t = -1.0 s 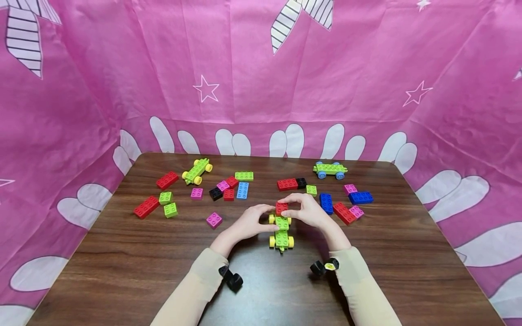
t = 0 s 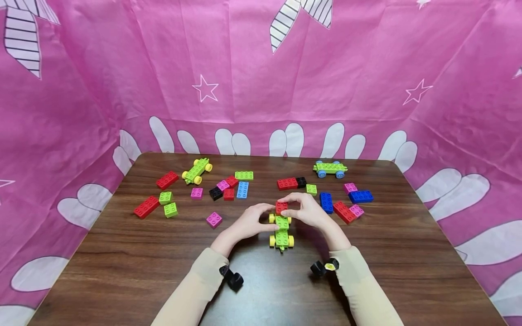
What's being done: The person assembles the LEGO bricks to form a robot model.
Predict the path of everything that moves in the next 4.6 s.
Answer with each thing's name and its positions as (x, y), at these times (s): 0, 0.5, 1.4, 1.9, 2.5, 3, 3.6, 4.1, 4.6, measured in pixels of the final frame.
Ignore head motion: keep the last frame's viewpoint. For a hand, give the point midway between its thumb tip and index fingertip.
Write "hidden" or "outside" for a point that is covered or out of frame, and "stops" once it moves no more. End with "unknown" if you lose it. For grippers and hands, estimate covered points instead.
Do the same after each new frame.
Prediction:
green toy car with yellow wheels and red and green bricks: (281, 228) (282, 229) (282, 228) (282, 228) (281, 229) (281, 228) (283, 227) (285, 218) (286, 213)
right hand: (284, 208) (284, 208) (284, 209) (286, 206) (294, 200) (289, 210) (289, 208) (291, 199) (294, 194)

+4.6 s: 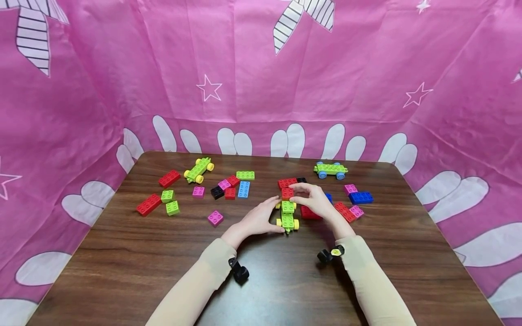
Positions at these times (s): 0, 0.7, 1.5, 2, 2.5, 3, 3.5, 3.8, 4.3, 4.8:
left hand: (289, 216) (290, 212) (285, 211) (269, 213) (227, 190) (203, 178) (198, 174) stops

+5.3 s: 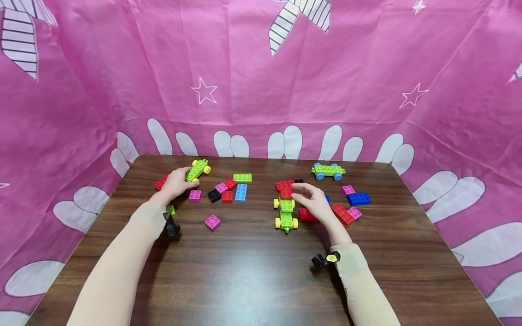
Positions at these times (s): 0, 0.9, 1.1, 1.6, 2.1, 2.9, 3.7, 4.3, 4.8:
green car base with yellow wheels: (197, 170) (199, 163) (202, 163) (219, 178) (237, 203) (242, 227) (245, 232) (246, 236) (249, 240)
left hand: (197, 175) (200, 167) (203, 168) (220, 183) (238, 208) (245, 234) (248, 241) stops
right hand: (298, 191) (295, 187) (287, 188) (270, 194) (264, 202) (257, 222) (258, 226) stops

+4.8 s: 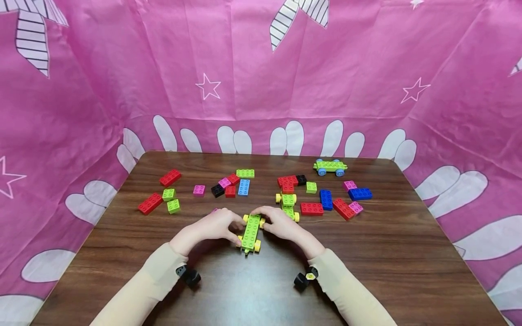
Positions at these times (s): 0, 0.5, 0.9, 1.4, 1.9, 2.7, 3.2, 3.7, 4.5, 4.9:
pink square brick: (215, 210) (215, 210) (215, 210) (215, 210) (215, 210) (215, 210) (215, 210) (215, 210) (228, 212) (244, 211)
left hand: (249, 238) (252, 226) (253, 229) (254, 230) (256, 229) (246, 222) (227, 217) (224, 218) (233, 216) (250, 215)
right hand: (261, 221) (262, 227) stops

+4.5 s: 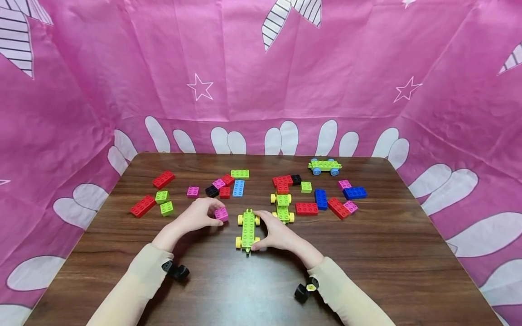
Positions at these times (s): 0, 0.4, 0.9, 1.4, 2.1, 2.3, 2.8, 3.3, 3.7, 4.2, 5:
pink square brick: (221, 214) (237, 213) (245, 216) (247, 220) stops
left hand: (228, 217) (244, 217) (253, 220) (254, 223) stops

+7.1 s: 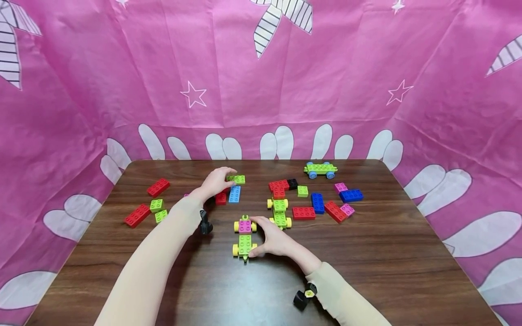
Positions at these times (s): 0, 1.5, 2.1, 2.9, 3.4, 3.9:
flat lime green rectangular brick: (236, 179) (238, 179) (239, 175) (231, 187) (220, 210) (221, 223)
left hand: (240, 178) (240, 179) (241, 174) (235, 189) (225, 213) (226, 225)

